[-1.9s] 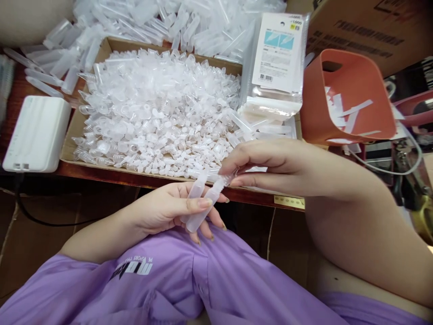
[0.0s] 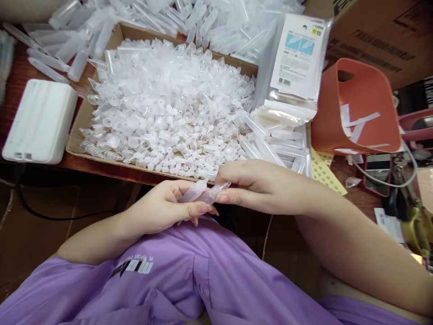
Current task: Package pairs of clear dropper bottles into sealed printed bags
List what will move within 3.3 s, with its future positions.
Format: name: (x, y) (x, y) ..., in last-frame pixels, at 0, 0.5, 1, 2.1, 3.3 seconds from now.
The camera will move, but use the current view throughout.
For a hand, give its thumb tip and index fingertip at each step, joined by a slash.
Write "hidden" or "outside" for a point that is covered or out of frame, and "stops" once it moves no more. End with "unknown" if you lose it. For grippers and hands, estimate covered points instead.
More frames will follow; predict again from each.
pair of clear dropper bottles: (200, 197) (197, 196) (207, 200) (229, 221) (229, 217)
clear pointed bottle cap: (220, 188) (218, 185) (229, 194) (254, 221) (251, 218)
clear pointed bottle cap: hidden (213, 106) hidden (249, 202) (246, 202)
left hand: (219, 207)/(217, 209) (214, 200)/(215, 213) (222, 209)/(220, 223) (253, 232)/(243, 246) (252, 226)/(240, 239)
right hand: (215, 197)/(221, 202) (209, 108)/(212, 106) (232, 152)/(224, 152) (247, 206)/(237, 203) (247, 207)/(238, 206)

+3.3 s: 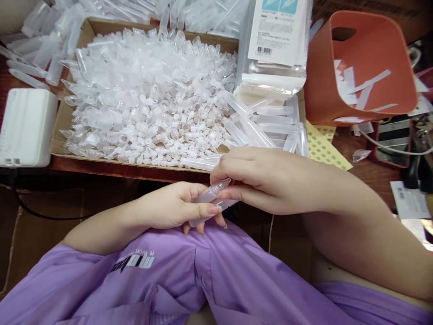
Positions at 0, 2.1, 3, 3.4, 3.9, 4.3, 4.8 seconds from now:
pair of clear dropper bottles: (208, 202) (280, 178) (222, 196) (218, 200) (213, 202) (216, 197) (213, 191)
clear bag with printed card: (277, 27) outside (199, 120) (193, 108) (197, 109) (204, 120) (204, 128)
white adhesive liner strip: hidden (274, 100) (207, 191) (216, 187) (213, 188) (230, 188) (229, 189)
left hand: (228, 208)/(222, 223) outside (183, 140)/(190, 135) (177, 142)/(195, 135) (182, 145)/(197, 138) (186, 155)/(201, 145) (208, 176)/(210, 150)
right hand: (220, 189)/(216, 190) (281, 198)/(246, 199) (225, 218)/(216, 224) (219, 219)/(212, 225) (214, 216)/(207, 225) (216, 207)/(207, 216) (211, 238)/(206, 186)

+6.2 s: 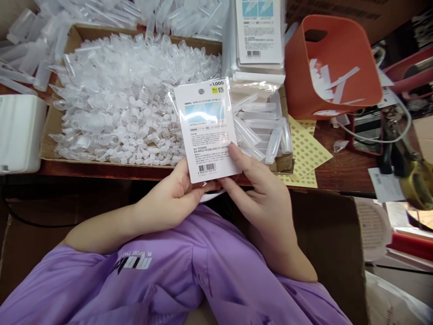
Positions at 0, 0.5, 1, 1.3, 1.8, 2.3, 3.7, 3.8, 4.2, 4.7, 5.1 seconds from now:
clear bag with printed card: (208, 131) (210, 135) (209, 143) (207, 135) (205, 134) (209, 148) (201, 144) (205, 141) (214, 134) (219, 134) (221, 140)
white adhesive liner strip: (212, 195) (217, 198) (214, 208) (209, 203) (210, 204) (200, 214) (203, 205) (205, 205) (202, 207) (197, 211) (203, 214)
left hand: (214, 190)/(225, 151) (216, 191)/(228, 154) (202, 159)/(212, 145) (208, 169)/(210, 149) (209, 171)/(209, 148) (209, 165)/(216, 155) (196, 180)/(205, 175) (199, 182)/(209, 176) (201, 189)/(221, 178) (207, 185)/(224, 176) (210, 189)/(236, 182)
right hand: (220, 178)/(226, 143) (222, 178)/(231, 146) (225, 176)/(248, 160) (223, 178)/(246, 162) (226, 178)/(250, 158) (216, 195)/(225, 173) (238, 196)/(237, 176) (231, 207)/(221, 198) (198, 208)/(191, 206) (205, 213)/(199, 204) (204, 211)/(199, 212)

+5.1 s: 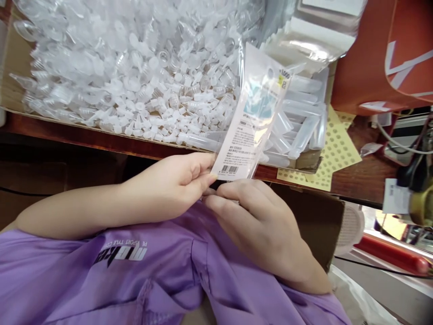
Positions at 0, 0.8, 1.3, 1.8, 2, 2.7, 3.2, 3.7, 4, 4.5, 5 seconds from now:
clear bag with printed card: (252, 116) (250, 114) (230, 111) (229, 132) (226, 134) (230, 125) (221, 131) (229, 135) (222, 140) (224, 141) (227, 140)
white adhesive liner strip: (211, 207) (225, 216) outside (422, 44) hidden hidden hidden hidden hidden hidden hidden
left hand: (224, 179)/(258, 174) (234, 167)/(252, 161) (210, 158)/(218, 152) (216, 175)/(220, 168) (210, 172)/(217, 167) (213, 171)/(217, 165) (211, 178)/(218, 163) (204, 188)/(212, 181) (196, 186)/(211, 190) (197, 184)/(214, 190) (199, 185)/(203, 197)
right hand: (212, 203)/(203, 203) (238, 223)/(235, 233) outside outside outside (202, 223)/(184, 208) (203, 225)/(204, 222) (197, 190)/(193, 187) (200, 170)/(200, 175) stops

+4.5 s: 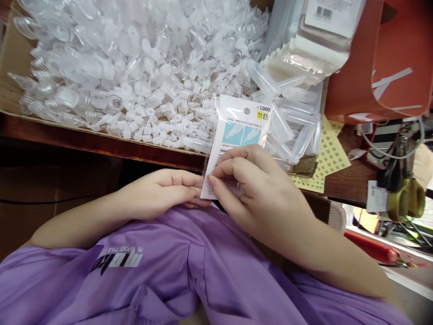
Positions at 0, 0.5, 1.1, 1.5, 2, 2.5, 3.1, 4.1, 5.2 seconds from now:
clear bag with printed card: (237, 149) (239, 148) (229, 152) (230, 150) (236, 147) (233, 147) (235, 143) (229, 143) (224, 141)
left hand: (209, 191)/(228, 197) (211, 192)/(214, 203) (222, 171)/(237, 176) (221, 177)/(235, 175) (209, 194)/(212, 199) (204, 194)/(207, 208) (213, 198)/(212, 194) (208, 196)/(219, 195) (208, 192)/(214, 191)
right hand: (214, 177)/(215, 181) (210, 178)/(212, 181) (220, 185)/(218, 187) (221, 198)/(220, 200) (207, 189)/(208, 187) (206, 183)/(210, 186) (225, 205)/(220, 194) (209, 186)/(208, 188) (214, 194)/(213, 195)

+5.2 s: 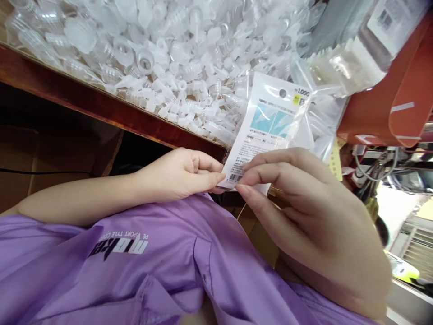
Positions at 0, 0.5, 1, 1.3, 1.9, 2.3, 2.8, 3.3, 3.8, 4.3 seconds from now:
clear bag with printed card: (267, 134) (267, 134) (266, 134) (263, 134) (264, 128) (259, 125) (263, 143) (278, 147) (281, 143) (277, 143)
left hand: (231, 186)/(238, 186) (225, 183)/(241, 188) (229, 184)/(242, 189) (234, 192)/(240, 185) (230, 190)/(242, 177) (228, 183)/(238, 170) (229, 200)/(231, 180) (243, 197)/(245, 181) (246, 199)/(254, 188) (233, 188)/(258, 194)
right hand: (244, 189)/(242, 190) (237, 170)/(237, 169) (240, 173)/(242, 176) (235, 198)/(230, 184) (239, 206)/(229, 206) (253, 207)/(259, 227) (261, 200)/(260, 206) (230, 214)/(231, 228) (246, 191)/(245, 187) (243, 175)/(244, 177)

